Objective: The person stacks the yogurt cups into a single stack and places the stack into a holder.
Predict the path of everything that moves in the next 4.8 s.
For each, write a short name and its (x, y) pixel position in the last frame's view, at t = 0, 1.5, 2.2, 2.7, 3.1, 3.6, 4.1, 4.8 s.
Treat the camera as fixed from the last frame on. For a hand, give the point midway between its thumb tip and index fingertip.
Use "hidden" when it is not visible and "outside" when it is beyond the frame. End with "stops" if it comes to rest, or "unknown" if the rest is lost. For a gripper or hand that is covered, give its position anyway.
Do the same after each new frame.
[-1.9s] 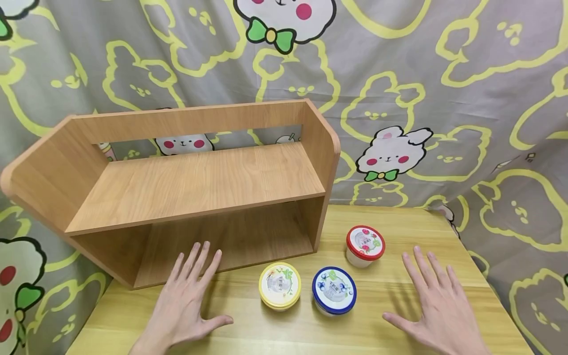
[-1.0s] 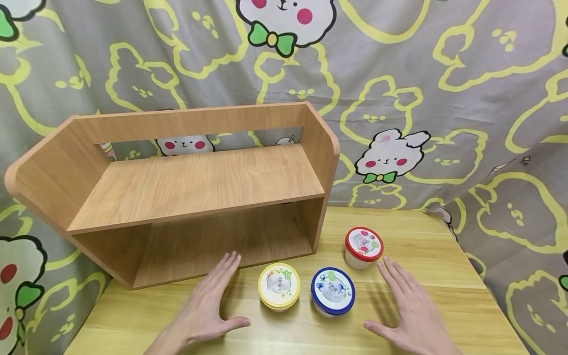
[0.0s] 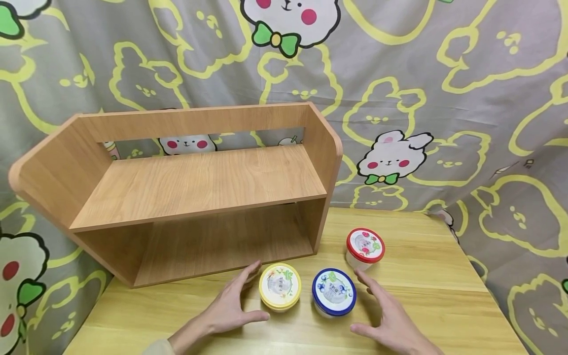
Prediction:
yogurt cup with blue lid: (334, 294) (334, 294) (333, 293) (335, 292) (335, 285) (330, 273) (317, 267) (294, 268)
left hand: (263, 290) (277, 291) stops
right hand: (353, 299) (340, 296) (339, 297) (341, 294) (341, 287) (337, 275) (323, 270) (301, 270)

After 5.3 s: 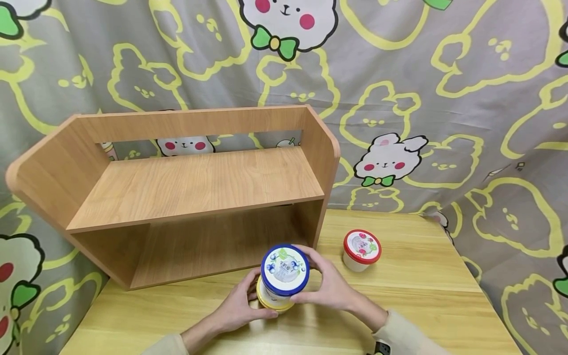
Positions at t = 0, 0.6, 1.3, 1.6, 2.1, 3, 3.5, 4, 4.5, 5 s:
right hand: (291, 274) (287, 273) (288, 273) (299, 271) (325, 265) (379, 241) (383, 238) (380, 244) (374, 248) (370, 250)

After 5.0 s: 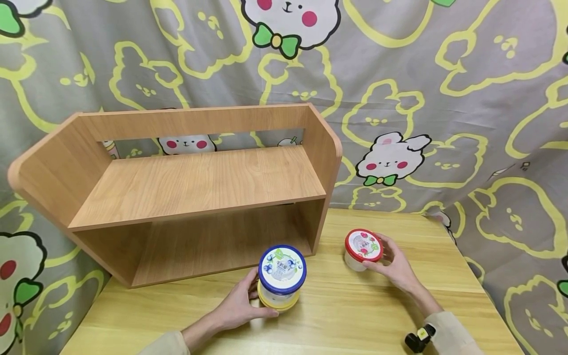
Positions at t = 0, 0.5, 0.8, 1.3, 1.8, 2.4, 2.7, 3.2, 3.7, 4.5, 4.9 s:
yogurt cup with red lid: (363, 248) (363, 249) (364, 249) (366, 248) (361, 247) (348, 246) (342, 245) (333, 243) (316, 242) (294, 248) (288, 253)
right hand: (372, 250) (372, 250) (373, 250) (374, 249) (371, 249) (359, 246) (352, 245) (342, 243) (326, 241) (303, 245) (297, 250)

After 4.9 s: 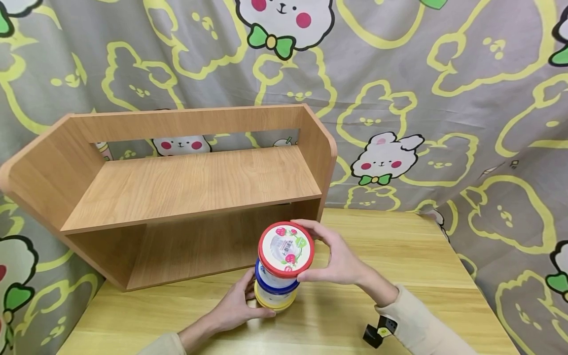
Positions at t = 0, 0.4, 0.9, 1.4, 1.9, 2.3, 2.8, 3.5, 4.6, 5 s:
right hand: (293, 250) (291, 248) (290, 247) (297, 250) (312, 252) (321, 250) (328, 237) (318, 230) stops

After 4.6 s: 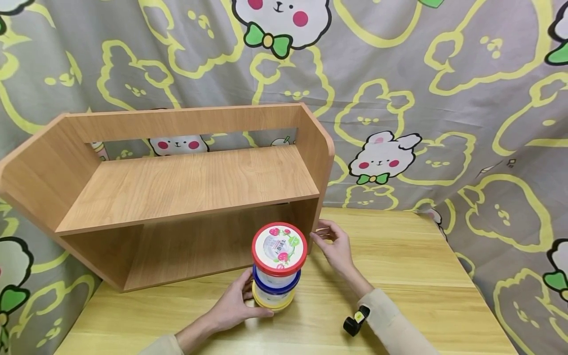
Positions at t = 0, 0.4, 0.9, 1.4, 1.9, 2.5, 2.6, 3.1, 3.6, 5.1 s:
yogurt cup with yellow lid: (272, 303) (271, 302) (270, 297) (269, 289) (270, 279) (267, 257) (267, 252) (264, 220) (262, 201) (257, 171)
yogurt cup with blue lid: (275, 287) (275, 287) (273, 280) (272, 269) (272, 257) (270, 228) (270, 222) (264, 187) (261, 162) (256, 133)
yogurt cup with red lid: (279, 253) (278, 254) (277, 246) (275, 231) (275, 208) (274, 174) (274, 166) (263, 117) (260, 95) (254, 79)
left hand: (269, 290) (268, 290) (266, 283) (264, 276) (265, 264) (263, 242) (263, 238) (259, 205) (256, 184) (253, 154)

